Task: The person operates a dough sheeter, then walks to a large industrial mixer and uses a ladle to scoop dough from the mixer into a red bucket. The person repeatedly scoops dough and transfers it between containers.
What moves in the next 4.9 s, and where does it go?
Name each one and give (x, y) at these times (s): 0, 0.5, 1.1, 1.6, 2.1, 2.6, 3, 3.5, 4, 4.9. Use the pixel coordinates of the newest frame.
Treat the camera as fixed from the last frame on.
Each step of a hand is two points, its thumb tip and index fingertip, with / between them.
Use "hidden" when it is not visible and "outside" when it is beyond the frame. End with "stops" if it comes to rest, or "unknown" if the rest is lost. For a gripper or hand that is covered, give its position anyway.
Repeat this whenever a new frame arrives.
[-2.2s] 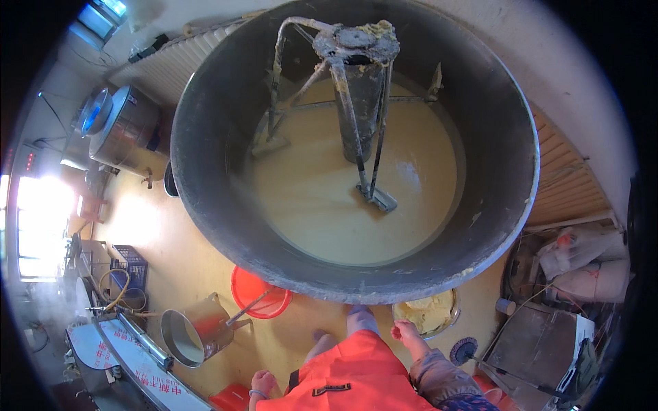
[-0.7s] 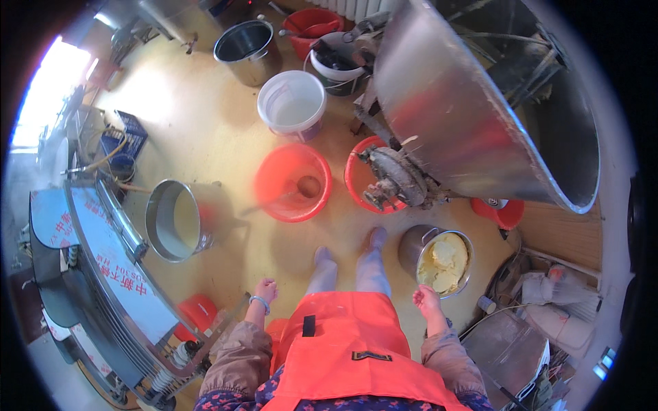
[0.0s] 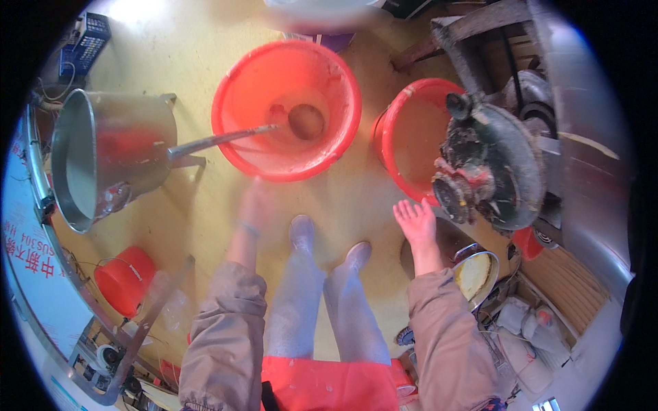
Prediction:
wide red plastic bucket: (287, 111) (290, 113) (310, 109) (350, 104) (406, 141) (427, 162) (440, 164) stops
red plastic bucket of cloudy liquid: (424, 141) (422, 142) (419, 150) (418, 173) (389, 236) (372, 244) (369, 244) (374, 246) (390, 254) (390, 254)
long-handled metal ladle: (252, 132) (252, 132) (252, 132) (252, 132) hidden hidden hidden hidden hidden (309, 190)
left hand: (256, 180)/(267, 185) (257, 161)/(262, 163) (266, 165)/(267, 165) (283, 140)/(285, 141) (357, 115)/(362, 119) (368, 145)/(368, 144) (380, 149)/(381, 151) (363, 75)/(375, 48) (338, 135)/(335, 127) (217, 304)/(194, 292)
right hand: (424, 201)/(412, 199) (422, 191)/(415, 184) (428, 206)/(422, 200) (423, 227)/(421, 223) (370, 286)/(371, 281) (351, 294)/(353, 288) (350, 294)/(351, 288) (361, 302)/(365, 298) (355, 312)/(360, 305) (364, 345)/(367, 335)

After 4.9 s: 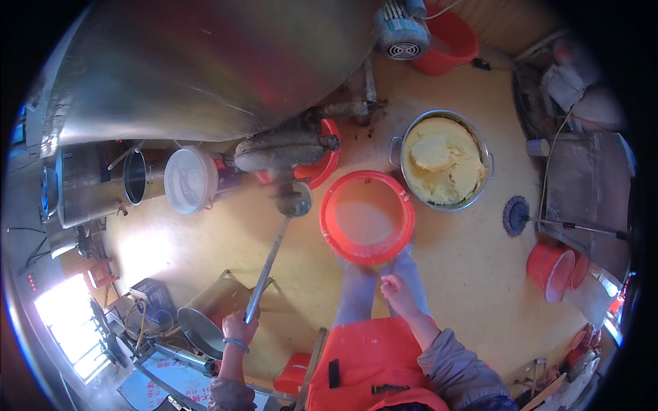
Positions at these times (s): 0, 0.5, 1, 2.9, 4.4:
long-handled metal ladle: (273, 252) (350, 253) (342, 251) hidden (349, 240)
left hand: (256, 319)/(249, 321) (325, 307)/(318, 304) (355, 317)/(338, 316) (527, 101)/(524, 98) (518, 120)/(507, 122)
right hand: (383, 287)/(383, 279) (453, 304)/(455, 296) (544, 270)/(542, 265) (529, 105)/(530, 104) (581, 96)/(580, 100)

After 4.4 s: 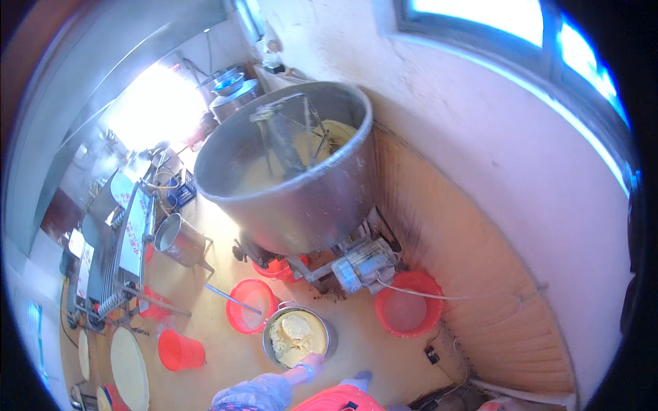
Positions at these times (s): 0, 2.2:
left hand: (323, 366)/(322, 361) (405, 379)/(406, 375)
right hand: outside (435, 358)/(434, 356)

